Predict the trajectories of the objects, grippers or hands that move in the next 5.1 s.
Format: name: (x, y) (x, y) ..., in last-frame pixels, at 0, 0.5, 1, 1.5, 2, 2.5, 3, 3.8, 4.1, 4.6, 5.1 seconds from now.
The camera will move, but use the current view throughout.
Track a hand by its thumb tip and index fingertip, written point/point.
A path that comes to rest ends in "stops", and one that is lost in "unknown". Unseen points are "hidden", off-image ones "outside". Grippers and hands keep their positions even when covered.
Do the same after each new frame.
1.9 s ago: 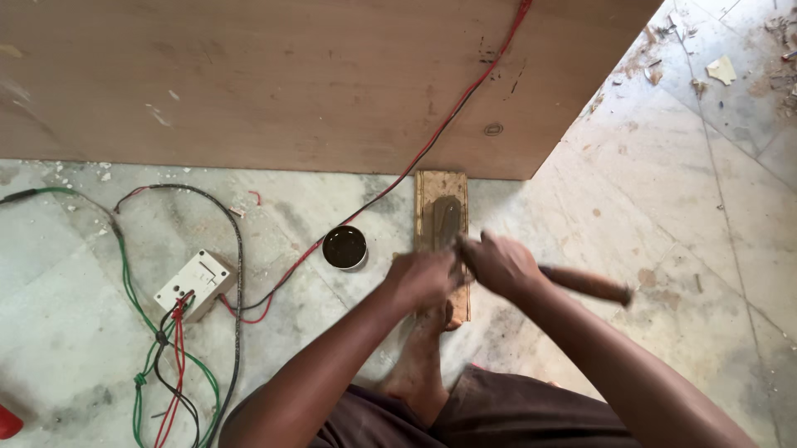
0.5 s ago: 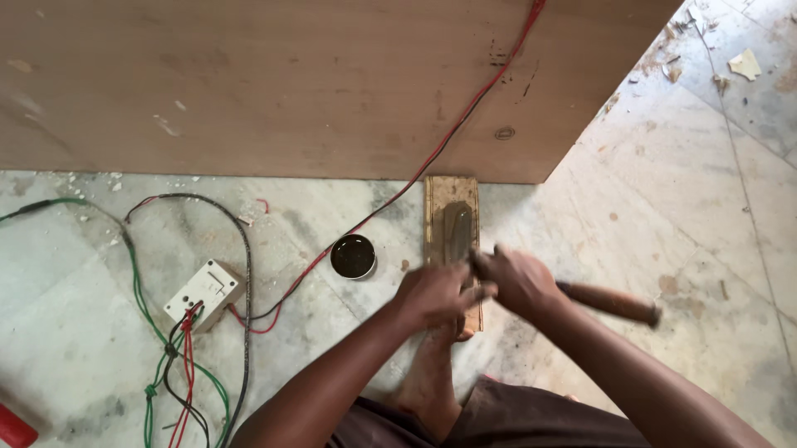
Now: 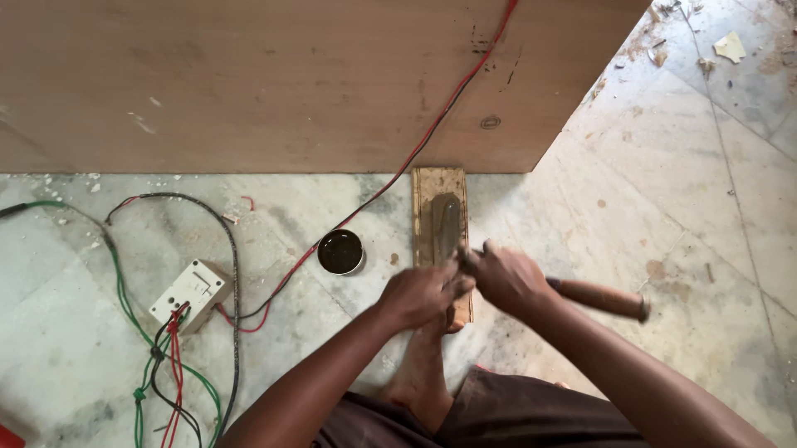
wooden-handled chisel: (548, 284) (546, 288) (541, 298) (543, 291) (543, 278) (539, 263) (539, 264) (551, 293) (542, 256) (546, 287) (548, 287)
left hand: (472, 281)/(455, 275) (479, 289)/(458, 266) (481, 308)/(461, 256) (484, 297)/(463, 248) (484, 284)/(456, 264) (479, 268)/(459, 238) (483, 280)/(459, 246) (487, 299)/(467, 256) (478, 258)/(458, 247) (484, 284)/(460, 257) (485, 294)/(461, 244)
right hand: (478, 268)/(464, 245) (473, 272)/(461, 250) (473, 276)/(465, 253) (474, 272)/(465, 247) (475, 265)/(468, 238) (473, 257)/(468, 237) (474, 251)/(469, 234) (476, 273)/(467, 248) (480, 252)/(467, 240) (480, 265)/(466, 248) (468, 265)/(470, 255)

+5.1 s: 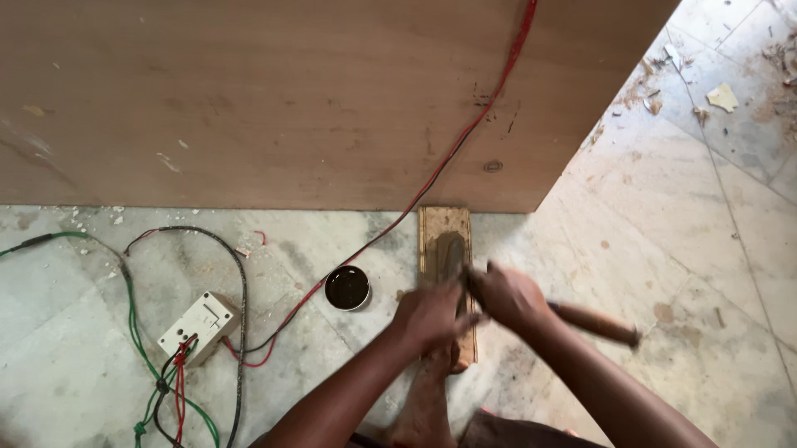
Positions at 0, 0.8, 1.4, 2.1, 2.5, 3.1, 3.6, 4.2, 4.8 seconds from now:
wooden-handled chisel: (548, 307) (542, 267) (549, 332) (485, 323) (470, 269) (436, 246) (433, 273) (545, 315) (541, 316)
left hand: (485, 314)/(461, 265) (490, 286)/(467, 236) (447, 291)/(432, 264) (461, 286)/(455, 289) (387, 247)/(376, 248) (348, 227)/(337, 232) (346, 221)/(342, 225) (422, 259)/(419, 253) (431, 269)/(431, 263)
right hand: (468, 286)/(470, 275) (473, 252)/(468, 232) (481, 303)/(491, 278) (491, 278)/(468, 286) (447, 250)/(446, 242) (384, 275)/(384, 257) (393, 288)/(390, 253) (483, 303)/(492, 272) (492, 292)/(480, 264)

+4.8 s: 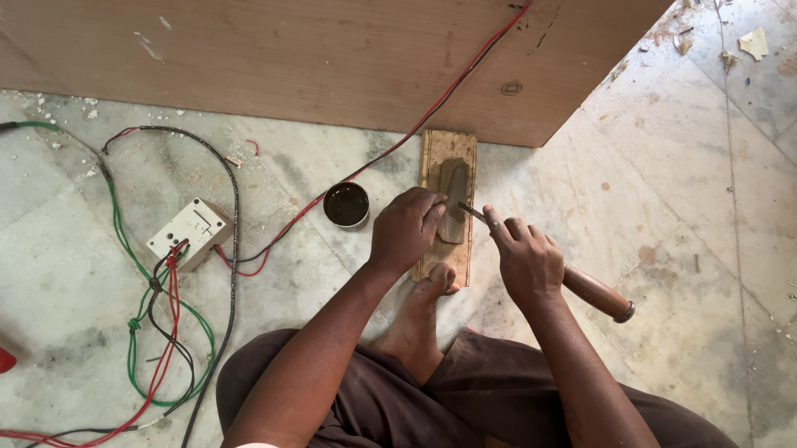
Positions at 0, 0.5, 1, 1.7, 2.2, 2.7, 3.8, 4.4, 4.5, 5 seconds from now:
wooden-handled chisel: (545, 261) (525, 274) (538, 271) (546, 226) (547, 217) (545, 207) (550, 269) (548, 264) (544, 227) (544, 233)
left hand: (441, 207)/(440, 201) (444, 212)/(444, 206) (457, 243)/(470, 223) (453, 238)/(459, 217) (477, 219)/(463, 214) (479, 225)/(463, 198) (486, 286)/(469, 225) (485, 294)/(463, 217) (486, 260)/(465, 195) (488, 263)/(466, 195)
right hand: (497, 236)/(489, 207) (480, 243)/(490, 216) (472, 242)/(484, 218) (468, 212)/(467, 199) (472, 197)/(470, 184) (473, 190)/(476, 185) (477, 245)/(470, 223) (479, 237)/(476, 225) (483, 204)/(480, 199) (479, 212)/(476, 199)

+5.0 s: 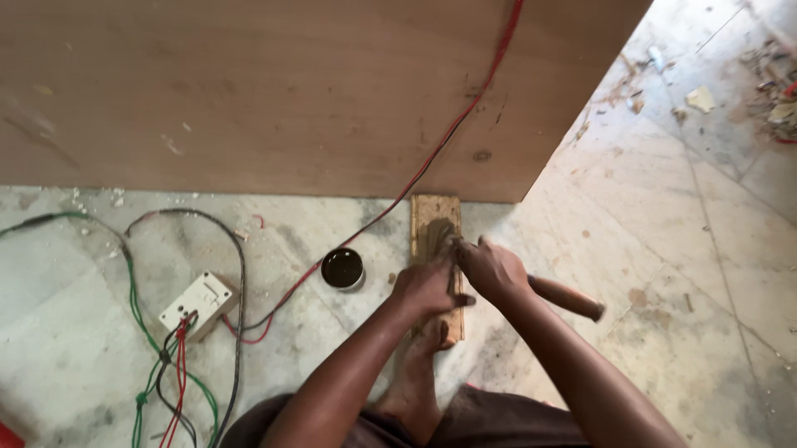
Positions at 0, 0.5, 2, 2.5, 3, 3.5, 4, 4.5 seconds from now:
left hand: (473, 310)/(449, 247) (480, 290)/(456, 229) (481, 290)/(460, 239) (485, 301)/(460, 252) (490, 301)/(464, 248) (485, 300)/(458, 240) stops

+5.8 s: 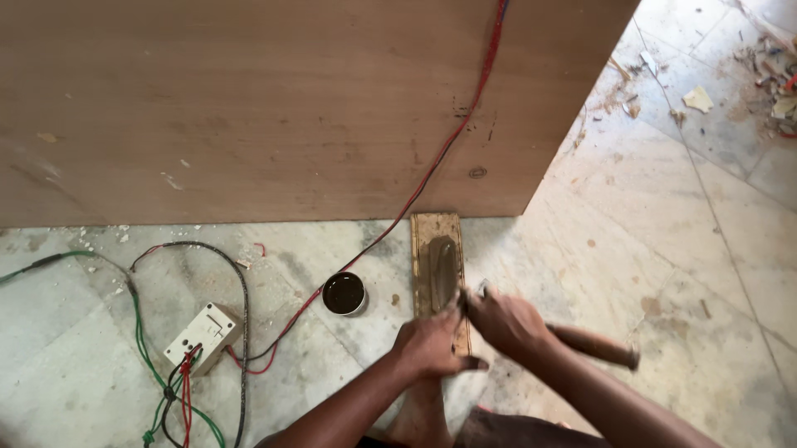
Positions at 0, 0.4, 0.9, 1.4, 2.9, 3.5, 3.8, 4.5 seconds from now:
wooden-handled chisel: (544, 331) (540, 333) (537, 337) (538, 331) (539, 314) (537, 339) (531, 285) (548, 337)
left hand: (485, 364)/(459, 290) (476, 368)/(452, 296) (472, 370)/(446, 309) (469, 354)/(453, 292) (480, 348)/(455, 294) (465, 366)/(453, 300) (473, 319)/(457, 281) (478, 374)/(456, 296)
right hand: (476, 307)/(467, 285) (469, 312)/(465, 291) (464, 313)/(464, 295) (467, 305)/(463, 285) (469, 294)/(470, 284) (467, 315)/(461, 292) (468, 272)/(470, 268) (473, 310)/(470, 296)

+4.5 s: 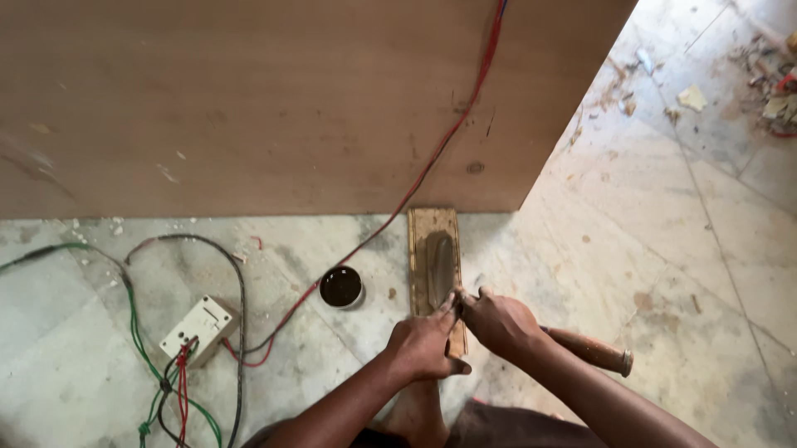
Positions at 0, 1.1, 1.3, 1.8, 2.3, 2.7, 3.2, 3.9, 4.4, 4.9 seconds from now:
wooden-handled chisel: (542, 332) (540, 322) (532, 281) (529, 284) (530, 286) (531, 294) (528, 271) (536, 302) (521, 343) (523, 344)
left hand: (473, 369)/(452, 293) (480, 355)/(458, 287) (478, 319)/(458, 260) (469, 319)/(452, 261) (468, 320)/(447, 279) (480, 327)/(449, 273) (475, 304)/(453, 254) (477, 331)/(453, 281) (440, 308)/(419, 274) (441, 309)/(422, 279)
right hand: (468, 306)/(466, 293) (468, 296)/(466, 283) (468, 269)/(471, 269) (465, 263)/(466, 258) (458, 273)/(462, 267) (462, 286)/(456, 271) (462, 266)/(456, 248) (465, 288)/(460, 268) (495, 284)/(483, 297) (493, 289)/(484, 303)

